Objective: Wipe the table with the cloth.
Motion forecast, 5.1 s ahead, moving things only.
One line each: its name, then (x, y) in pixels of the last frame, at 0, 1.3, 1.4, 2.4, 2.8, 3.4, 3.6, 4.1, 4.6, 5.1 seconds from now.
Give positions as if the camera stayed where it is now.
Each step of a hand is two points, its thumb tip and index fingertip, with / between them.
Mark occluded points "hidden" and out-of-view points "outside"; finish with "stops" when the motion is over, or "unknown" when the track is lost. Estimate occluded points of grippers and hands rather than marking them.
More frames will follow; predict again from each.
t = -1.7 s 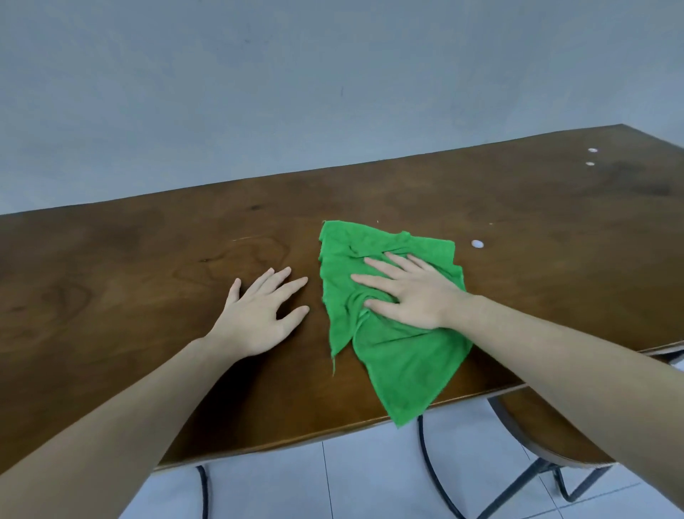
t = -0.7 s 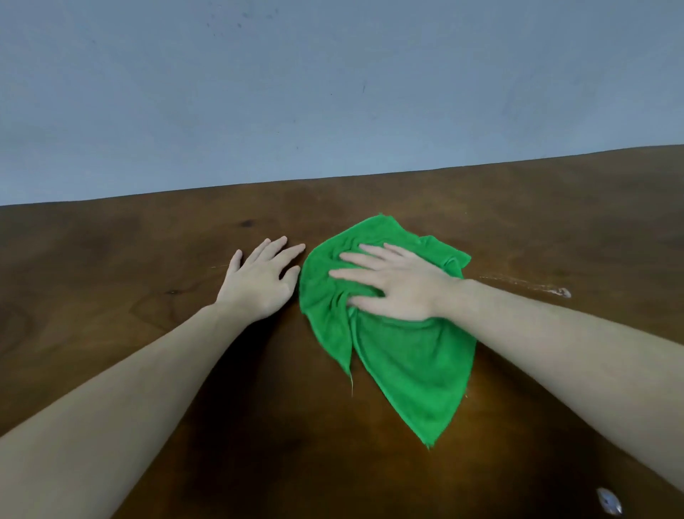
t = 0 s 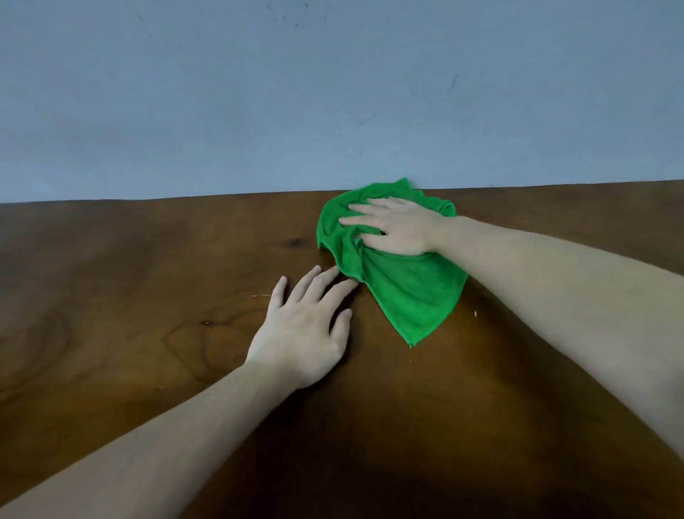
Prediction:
green cleaning cloth: (395, 253) (499, 265) (484, 299) outside outside (669, 377) outside (609, 236) (557, 226) (531, 223)
left hand: (347, 306)/(355, 274) (348, 306)/(357, 274) (348, 306)/(356, 276) (475, 471)/(491, 411) (578, 477)/(567, 407) (557, 301)/(551, 270) (555, 287)/(547, 258) (556, 287)/(546, 257) (556, 288)/(537, 256) (557, 288)/(537, 257)
right hand: (360, 236)/(341, 219) (442, 270)/(454, 237) (420, 316)/(435, 268) outside outside (638, 344)/(602, 295) (672, 269)/(649, 237) (561, 234)/(539, 207) (532, 209)/(515, 190) (503, 226)/(479, 202)

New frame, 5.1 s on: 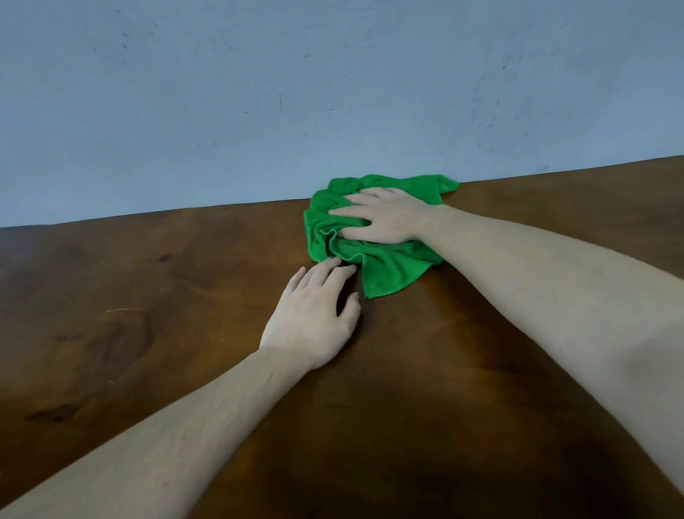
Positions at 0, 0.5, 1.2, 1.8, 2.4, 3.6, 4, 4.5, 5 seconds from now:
green cleaning cloth: (376, 227) (512, 221) (595, 496) outside outside outside (650, 222) (543, 212) outside
left hand: (355, 290)/(354, 261) (357, 291)/(355, 262) (427, 459)/(418, 385) outside outside (556, 275)/(540, 245) (564, 270)/(546, 241) (564, 272)/(538, 241) (565, 272)/(539, 242)
right hand: (342, 232)/(333, 210) (470, 217)/(470, 195) outside/(509, 424) outside outside (657, 308)/(586, 266) (592, 212)/(570, 184) (515, 211)/(487, 189) (647, 202)/(620, 178)

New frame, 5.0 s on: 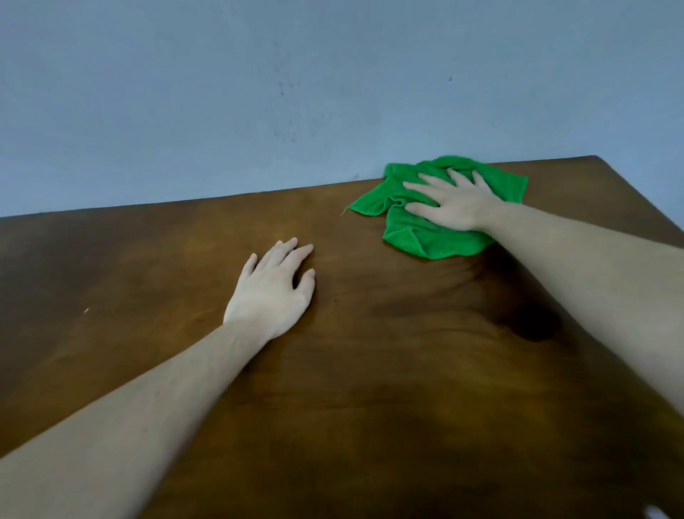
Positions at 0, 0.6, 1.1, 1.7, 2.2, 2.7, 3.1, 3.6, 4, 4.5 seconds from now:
green cleaning cloth: (444, 205) (475, 234) (489, 303) outside outside (657, 401) (539, 232) (510, 206) (568, 198) (649, 274)
left hand: (312, 266)/(310, 241) (320, 276)/(324, 256) (345, 344)/(345, 305) outside outside (552, 380)/(522, 333) (522, 254)/(501, 229) (531, 242)/(502, 225) (526, 243)/(499, 226) (563, 293)/(545, 268)
right hand: (405, 206)/(404, 186) (442, 226)/(435, 201) (418, 317)/(422, 267) outside outside (597, 379)/(553, 315) (510, 214)/(496, 186) (488, 197)/(463, 181) (560, 180)/(551, 162) (636, 285)/(628, 238)

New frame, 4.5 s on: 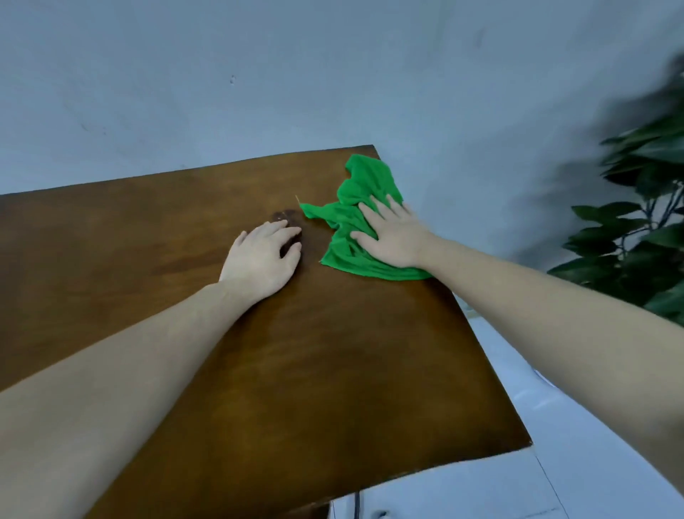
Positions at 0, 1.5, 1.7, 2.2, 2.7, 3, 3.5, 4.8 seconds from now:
green cleaning cloth: (369, 225) (368, 231) (359, 206) (363, 194) (373, 196) (402, 253) (467, 408) (445, 444)
left hand: (297, 241)/(298, 226) (327, 192)/(320, 182) (334, 185)/(326, 173) (344, 191)/(331, 176) (345, 196)/(335, 182) (359, 233)/(358, 210) (363, 363)/(376, 316) (320, 429)/(353, 383)
right hand: (352, 231)/(362, 201) (346, 202)/(350, 177) (339, 176)/(352, 154) (354, 168)/(374, 148) (370, 181)/(379, 160) (397, 235)/(402, 209) (443, 386)/(456, 329) (456, 426)/(547, 454)

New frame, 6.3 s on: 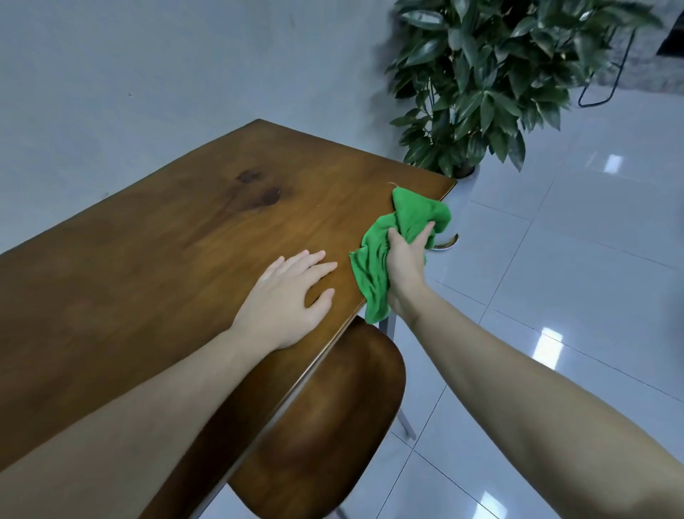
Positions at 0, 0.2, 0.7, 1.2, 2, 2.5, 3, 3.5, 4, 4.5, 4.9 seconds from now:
green cleaning cloth: (393, 246) (365, 293) (281, 398) (346, 303) (245, 443) outside outside outside outside outside outside
left hand: (332, 287)/(337, 261) (316, 306)/(328, 279) (190, 443)/(223, 394) (188, 445)/(226, 394) (130, 503)/(170, 444) outside outside outside outside unknown
right hand: (391, 230)/(434, 221) (347, 276)/(403, 259) (258, 380)/(331, 349) (330, 275)/(403, 253) (222, 424)/(300, 393) outside outside/(213, 491) outside outside outside outside

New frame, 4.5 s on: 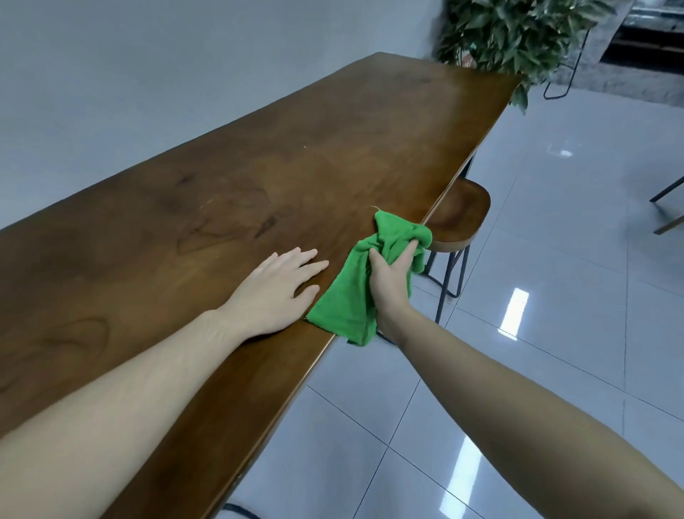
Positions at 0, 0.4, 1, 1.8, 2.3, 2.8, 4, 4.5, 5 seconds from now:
green cleaning cloth: (372, 276) (408, 227) (355, 304) (242, 451) (314, 341) (221, 478) (208, 486) outside hidden
left hand: (316, 284)/(327, 257) (298, 305)/(311, 277) (231, 391)/(249, 348) outside/(118, 507) outside/(116, 510) outside outside outside unknown
right hand: (370, 248)/(415, 235) (414, 204)/(447, 198) (348, 283)/(393, 272) (240, 418)/(304, 377) (323, 326)/(371, 298) (208, 465)/(283, 420) (191, 486)/(280, 426) outside unknown

